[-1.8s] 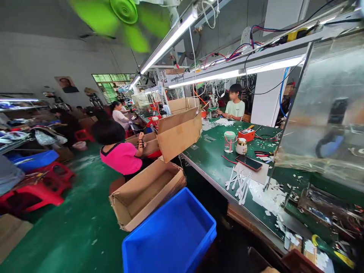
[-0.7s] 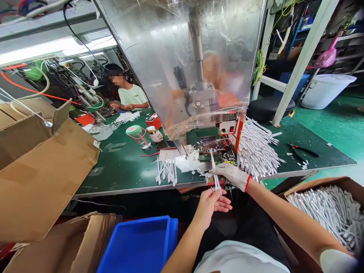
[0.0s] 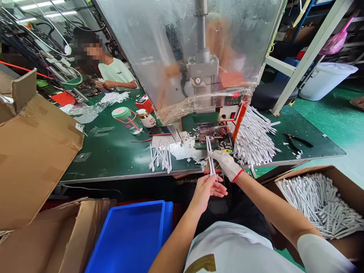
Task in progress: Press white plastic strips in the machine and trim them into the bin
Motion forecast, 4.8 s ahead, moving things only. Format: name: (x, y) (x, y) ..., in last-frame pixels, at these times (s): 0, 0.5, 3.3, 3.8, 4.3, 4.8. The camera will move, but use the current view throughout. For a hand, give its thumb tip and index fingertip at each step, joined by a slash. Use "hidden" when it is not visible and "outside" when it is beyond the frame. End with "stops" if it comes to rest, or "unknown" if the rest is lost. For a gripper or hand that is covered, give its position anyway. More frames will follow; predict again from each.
pair of white plastic strips: (211, 158) (210, 157) hidden (173, 171) hidden hidden
right hand: (208, 152)/(210, 158) (209, 152)/(210, 158) (259, 143)/(261, 146) (273, 122)/(276, 131) unknown

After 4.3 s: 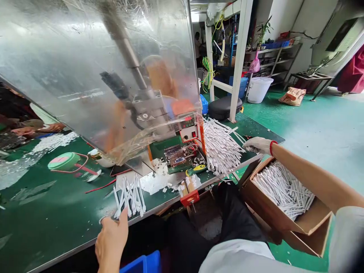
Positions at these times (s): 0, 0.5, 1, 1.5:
pair of white plastic strips: hidden (210, 172) (203, 181) (188, 180)
left hand: (127, 207)/(121, 221) (211, 200)/(210, 210) (206, 203)/(207, 214) (197, 203)/(202, 206)

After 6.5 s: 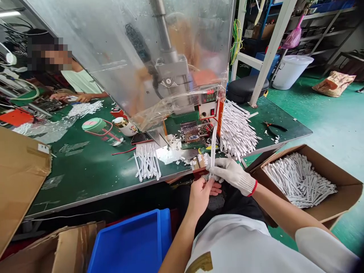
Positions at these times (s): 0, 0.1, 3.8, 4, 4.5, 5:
black and orange cutting pliers: (274, 128) (274, 128) (274, 128) (274, 128) (257, 139) (229, 158)
pair of white plastic strips: (213, 152) (212, 151) (127, 165) hidden hidden hidden
left hand: (216, 176)/(215, 185) (215, 177)/(215, 185) (130, 178)/(130, 188) (134, 163)/(131, 165) (137, 144)/(137, 146) (130, 155)/(125, 155)

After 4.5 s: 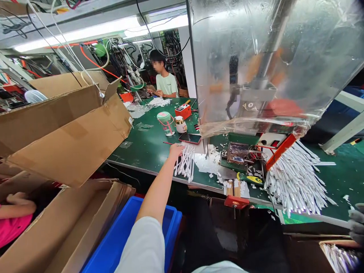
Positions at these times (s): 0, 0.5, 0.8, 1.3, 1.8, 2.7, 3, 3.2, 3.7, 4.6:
black and orange cutting pliers: (337, 203) (295, 213) (237, 197) (232, 200) (237, 194) (231, 194) (230, 196) (250, 191) (251, 213) (250, 202)
single white plastic strip: hidden (176, 153) (201, 215) (202, 229) (199, 225) (208, 189) (210, 189) (190, 204) hidden hidden
left hand: (185, 142)/(184, 144) (185, 153)/(181, 151) (208, 195)/(205, 192) (212, 201)/(209, 192) (211, 201)/(210, 195) (211, 193)/(211, 188) (211, 193)/(210, 189) (203, 176)/(201, 175) (183, 151)/(180, 152) (208, 183)/(207, 178)

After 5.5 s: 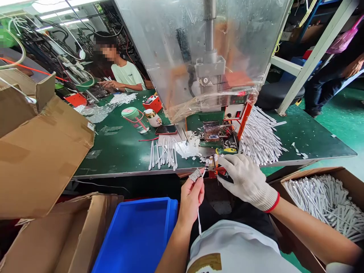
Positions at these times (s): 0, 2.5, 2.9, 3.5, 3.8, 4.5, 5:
black and orange cutting pliers: (222, 171) hidden hidden (309, 142) stops
pair of white plastic strips: hidden hidden (283, 118) (249, 149) (238, 151) (216, 156) (216, 155)

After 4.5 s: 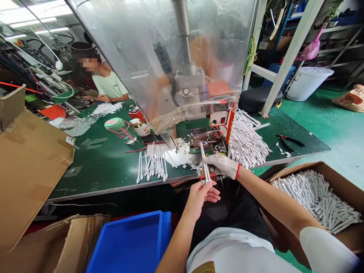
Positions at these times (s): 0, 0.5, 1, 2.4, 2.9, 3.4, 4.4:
pair of white plastic strips: (205, 163) (205, 161) (206, 162) (205, 165) (215, 176) (197, 202) (218, 196)
left hand: (213, 180)/(216, 184) (212, 176)/(218, 186) (212, 174)/(220, 183) (212, 173)/(217, 183) (212, 198)/(211, 213) (199, 228)/(202, 239) (217, 217)/(220, 228)
right hand: (201, 160)/(201, 166) (203, 158)/(202, 162) (202, 155)/(201, 160) (200, 145)/(200, 152) (220, 147)/(217, 152) (254, 137)/(256, 148) (222, 190)/(214, 186)

